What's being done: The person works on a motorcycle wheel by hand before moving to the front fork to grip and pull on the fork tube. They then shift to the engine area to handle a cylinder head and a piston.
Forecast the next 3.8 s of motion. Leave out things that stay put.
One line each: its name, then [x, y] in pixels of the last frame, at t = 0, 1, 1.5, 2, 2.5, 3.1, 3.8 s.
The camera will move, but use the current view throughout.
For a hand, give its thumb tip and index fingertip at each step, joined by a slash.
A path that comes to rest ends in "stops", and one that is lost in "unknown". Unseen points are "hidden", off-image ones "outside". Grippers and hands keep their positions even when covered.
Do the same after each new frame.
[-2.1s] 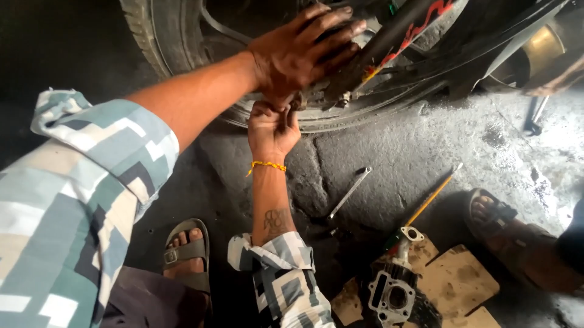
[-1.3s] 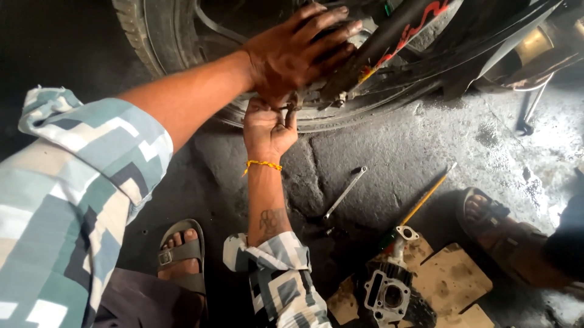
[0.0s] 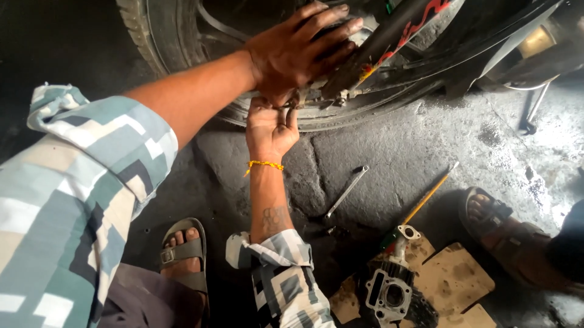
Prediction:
left hand: [299, 92]/[354, 43] [311, 95]/[346, 47] [316, 89]/[342, 47] [322, 88]/[344, 47] [316, 88]/[342, 47] [318, 90]/[347, 48] [308, 98]/[343, 48]
right hand: [298, 103]/[293, 96] [296, 101]/[293, 104] stops

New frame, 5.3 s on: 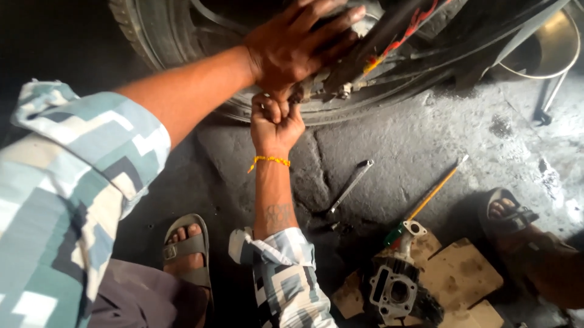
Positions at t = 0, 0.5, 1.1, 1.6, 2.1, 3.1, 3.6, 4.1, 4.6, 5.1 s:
left hand: [317, 71]/[340, 39] [312, 88]/[348, 41] [317, 69]/[341, 38] [317, 83]/[346, 40] [318, 76]/[343, 39] [317, 82]/[344, 42] [317, 86]/[345, 41] [307, 97]/[348, 42] [299, 105]/[352, 41] [301, 106]/[352, 40]

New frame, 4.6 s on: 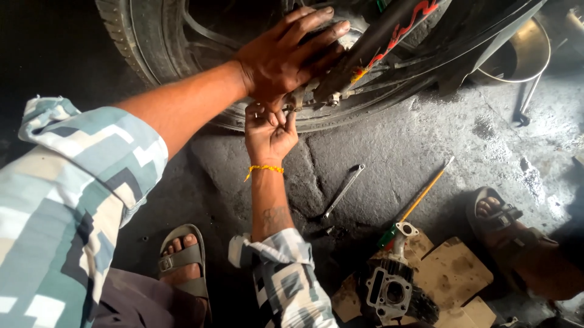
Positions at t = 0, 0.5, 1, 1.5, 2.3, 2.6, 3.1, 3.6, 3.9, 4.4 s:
left hand: [291, 111]/[340, 48] [292, 112]/[340, 48] [294, 114]/[340, 47] [292, 110]/[340, 46] [307, 94]/[337, 49] [305, 94]/[335, 46] [312, 91]/[339, 46] [312, 86]/[335, 47] [312, 85]/[339, 45] [302, 103]/[339, 48]

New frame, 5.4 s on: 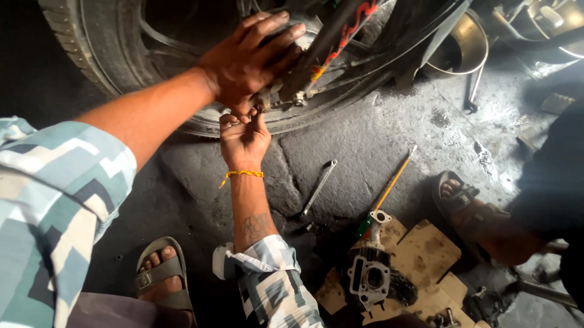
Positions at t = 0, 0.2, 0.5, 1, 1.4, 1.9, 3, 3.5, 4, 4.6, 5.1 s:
left hand: [267, 100]/[293, 49] [263, 103]/[295, 48] [259, 96]/[306, 46] [265, 59]/[290, 46] [271, 88]/[274, 81] [334, 73]/[368, 80] [323, 103]/[341, 101] [317, 102]/[336, 98] [320, 102]/[338, 99] [322, 98]/[339, 93] [318, 90]/[344, 92]
right hand: [266, 108]/[260, 107] [264, 108]/[259, 103] [262, 119]/[255, 114] [293, 104]/[292, 104] [361, 138]/[369, 136] [297, 106]/[294, 105] [294, 107]/[293, 108] [291, 104]/[290, 105] [293, 103]/[292, 105] [293, 100]/[291, 101] [280, 108]/[284, 107]

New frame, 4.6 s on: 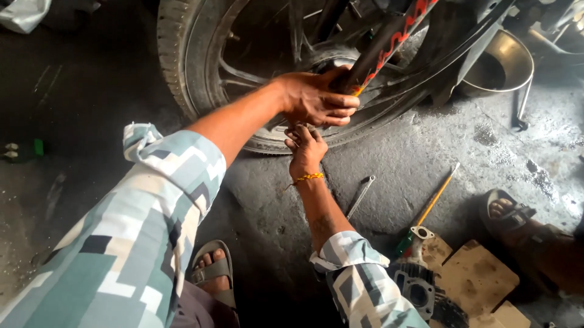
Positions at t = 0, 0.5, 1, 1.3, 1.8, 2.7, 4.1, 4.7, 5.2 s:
left hand: [326, 120]/[343, 116] [322, 113]/[348, 114] [338, 98]/[367, 103] [341, 100]/[369, 106] [330, 99]/[355, 103] [371, 79]/[397, 47] [309, 91]/[330, 74] [311, 92]/[331, 78] [314, 93]/[333, 79]
right hand: [301, 123]/[300, 123] [289, 130]/[293, 129] [275, 174]/[284, 169] [280, 185]/[288, 182] [290, 189]/[297, 187] [342, 168]/[348, 161] [413, 176]/[419, 177] stops

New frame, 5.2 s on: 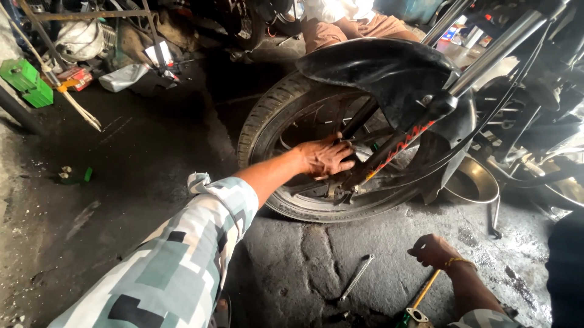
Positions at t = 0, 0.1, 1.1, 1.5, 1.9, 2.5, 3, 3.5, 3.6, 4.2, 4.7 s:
left hand: [338, 166]/[352, 159] [338, 166]/[352, 160] [333, 184]/[347, 178] [347, 179]/[365, 179] [343, 179]/[365, 180] [348, 190]/[356, 189] [350, 171]/[352, 167] [334, 199]/[361, 177] [331, 196]/[359, 180] [329, 189]/[352, 176] [330, 178]/[350, 160]
right hand: [409, 251]/[414, 253] [408, 252]/[415, 254] [407, 245]/[413, 246] [393, 177]/[386, 180] [404, 179]/[393, 186] [407, 258]/[416, 263] [406, 252]/[413, 256] [407, 249]/[413, 251] [408, 248]/[416, 251] [404, 242]/[410, 243] [409, 244]/[415, 247]

